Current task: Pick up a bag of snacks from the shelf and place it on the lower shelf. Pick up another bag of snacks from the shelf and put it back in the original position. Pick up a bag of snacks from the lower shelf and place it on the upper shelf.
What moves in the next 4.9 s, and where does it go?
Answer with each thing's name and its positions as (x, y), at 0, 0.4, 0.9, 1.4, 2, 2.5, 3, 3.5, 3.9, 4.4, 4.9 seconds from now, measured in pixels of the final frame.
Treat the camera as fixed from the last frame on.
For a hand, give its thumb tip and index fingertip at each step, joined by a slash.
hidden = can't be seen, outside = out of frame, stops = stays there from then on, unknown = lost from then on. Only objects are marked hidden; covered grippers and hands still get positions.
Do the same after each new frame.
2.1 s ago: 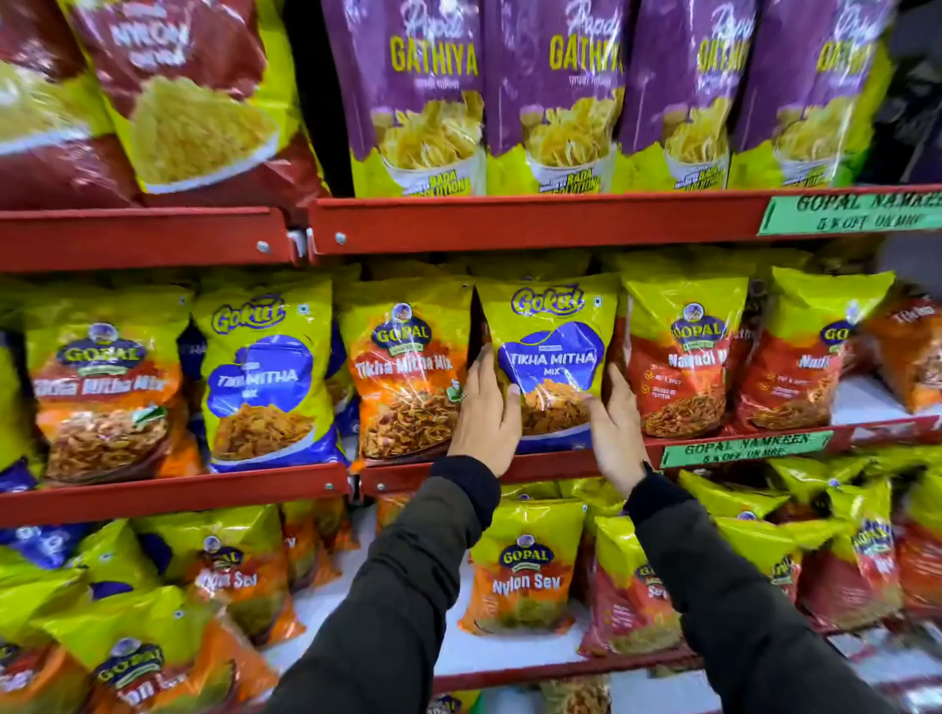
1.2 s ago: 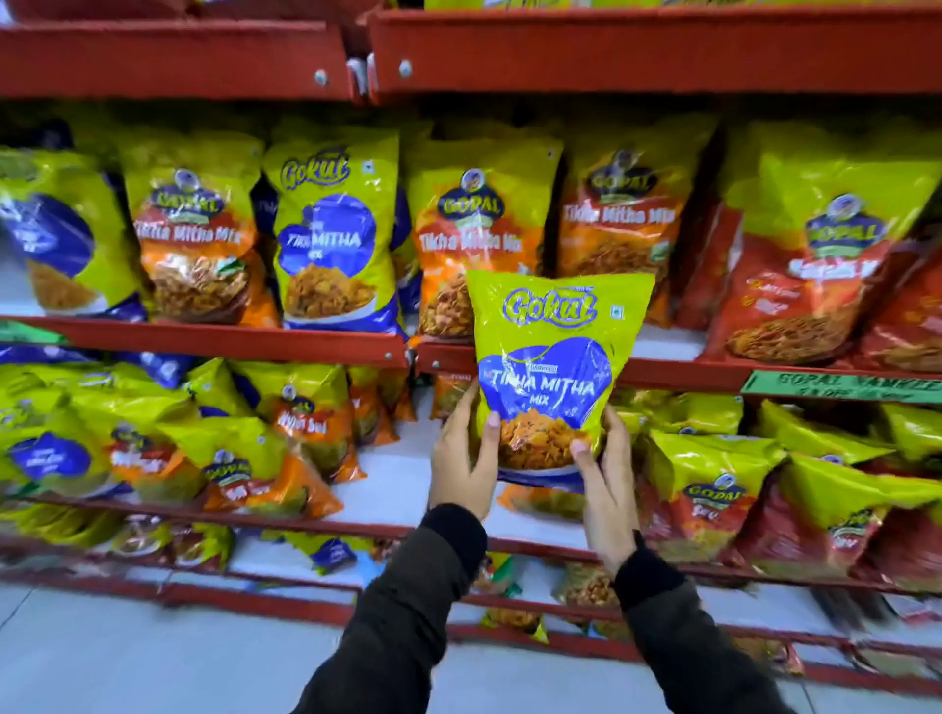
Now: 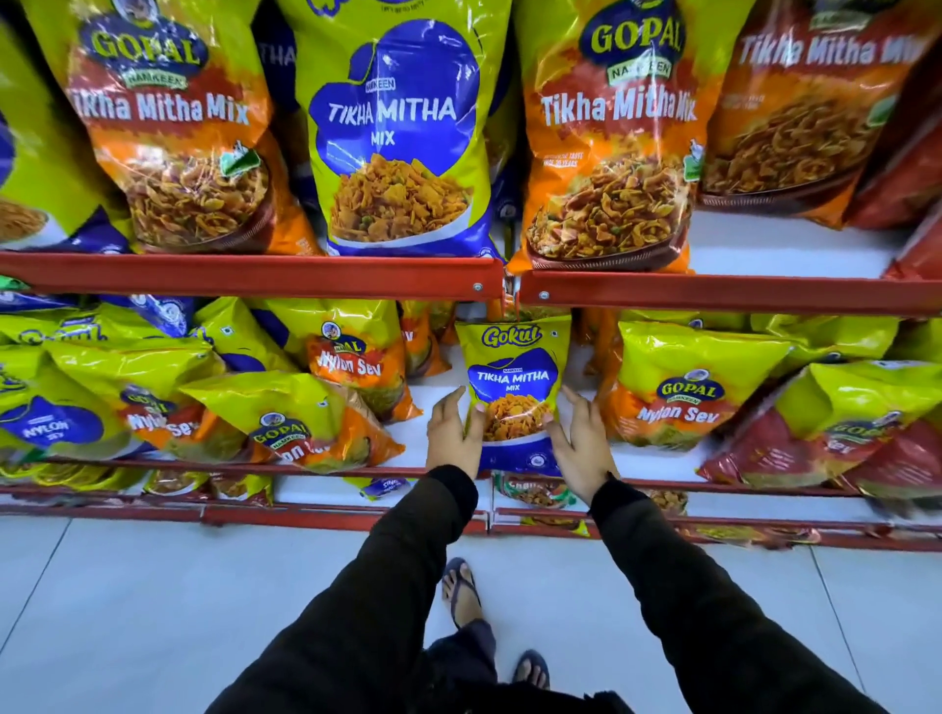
yellow and orange Gopal Tikha Mitha Mix bag: (174, 110) (174, 110) (174, 110) (173, 111) (298, 180) (638, 342) (703, 366) (847, 181) (802, 152) (812, 130) (812, 130)
left hand: (478, 404)/(463, 387) (429, 337)/(418, 296) (76, 60)/(23, 9) (26, 47)/(39, 61) (33, 63)/(74, 89) (526, 249)/(536, 268) (655, 272)/(649, 278) (880, 6)/(873, 33) outside/(805, 10) (816, 80)/(811, 40) (517, 354)/(520, 337)
right hand: (547, 416)/(561, 389) (512, 332)/(525, 277) (232, 64)/(281, 42) (199, 45)/(247, 120) (379, 55)/(389, 164) (874, 266)/(809, 306) outside/(928, 344) outside outside outside (599, 378)/(586, 374)

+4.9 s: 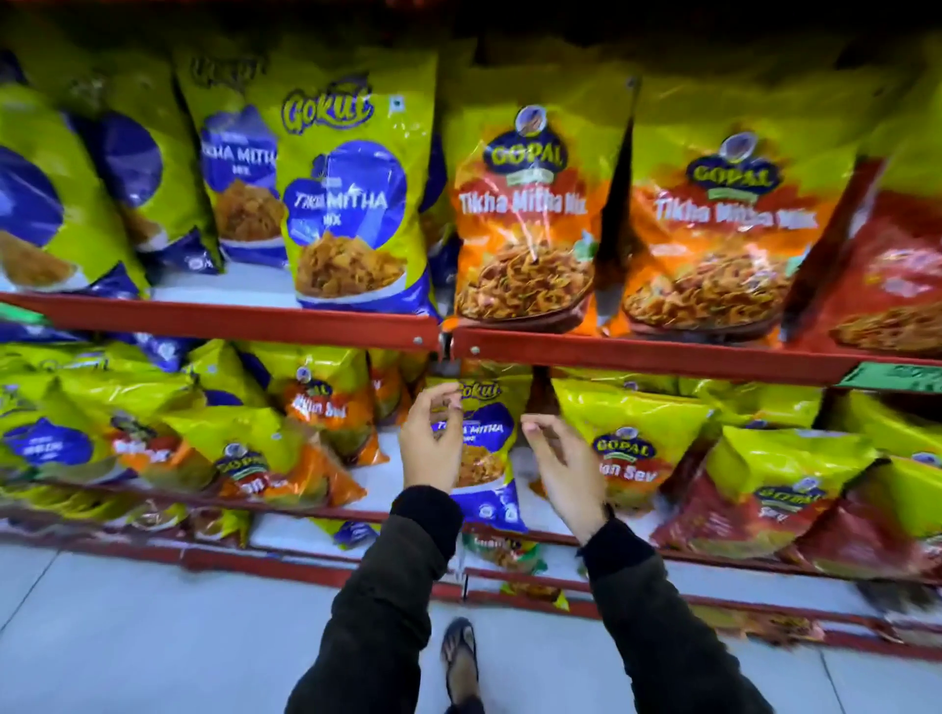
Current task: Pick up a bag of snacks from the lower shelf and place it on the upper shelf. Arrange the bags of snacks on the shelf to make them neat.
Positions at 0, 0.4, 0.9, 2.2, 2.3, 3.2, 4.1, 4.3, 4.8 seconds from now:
yellow and blue Gokul Tikha Mitha Mix bag: (481, 442) (459, 430) (438, 461) (134, 185) (137, 183) (180, 195) stops
left hand: (453, 403)/(457, 388) (437, 432)/(439, 441) (416, 449)/(430, 460) (135, 200)/(159, 200) (125, 183)/(157, 188) (66, 135)/(61, 118) (505, 120)/(524, 98) (615, 138)/(618, 118) (649, 146)/(666, 119)
right hand: (527, 430)/(519, 426) (498, 445)/(505, 451) (483, 460)/(495, 460) (206, 214)/(252, 197) (214, 203)/(248, 185) (240, 125)/(249, 120) (649, 127)/(648, 124) (797, 151)/(826, 128) (813, 169)/(830, 121)

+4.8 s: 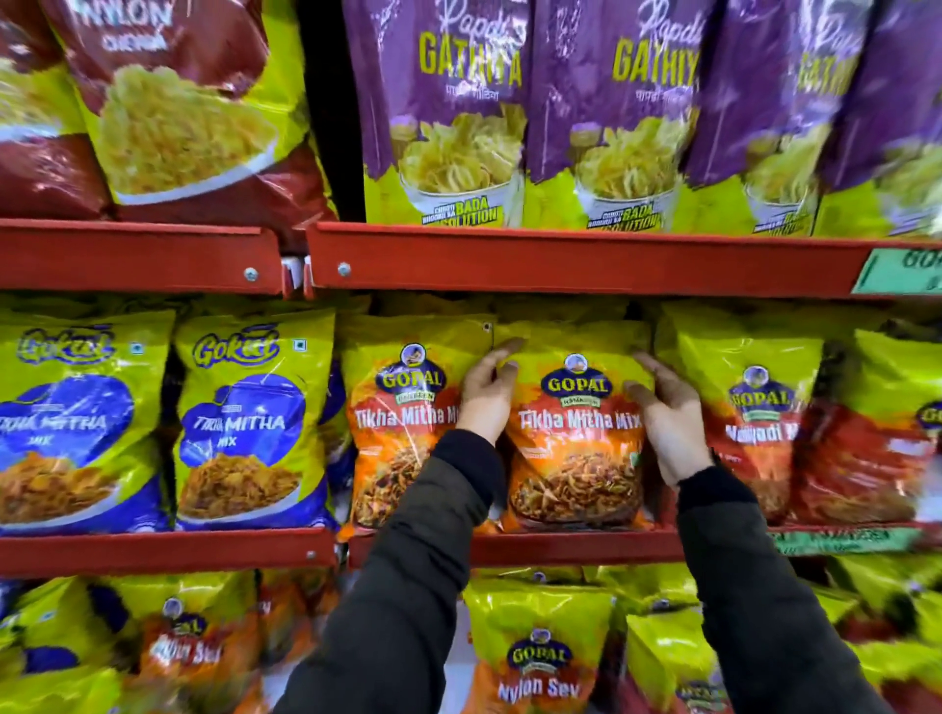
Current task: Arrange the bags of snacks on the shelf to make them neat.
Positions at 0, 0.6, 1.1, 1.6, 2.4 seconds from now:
yellow and orange Gopal Tikha Mitha Mix bag: (575, 423) (553, 416) stops
left hand: (508, 370)/(518, 351) (427, 359)/(439, 341) (336, 352)/(334, 369) (333, 347)/(334, 350) (175, 334)/(159, 331)
right hand: (626, 385)/(627, 353) (573, 367)/(601, 345) (488, 341)/(500, 368) (510, 327)/(500, 344) (312, 324)/(325, 334)

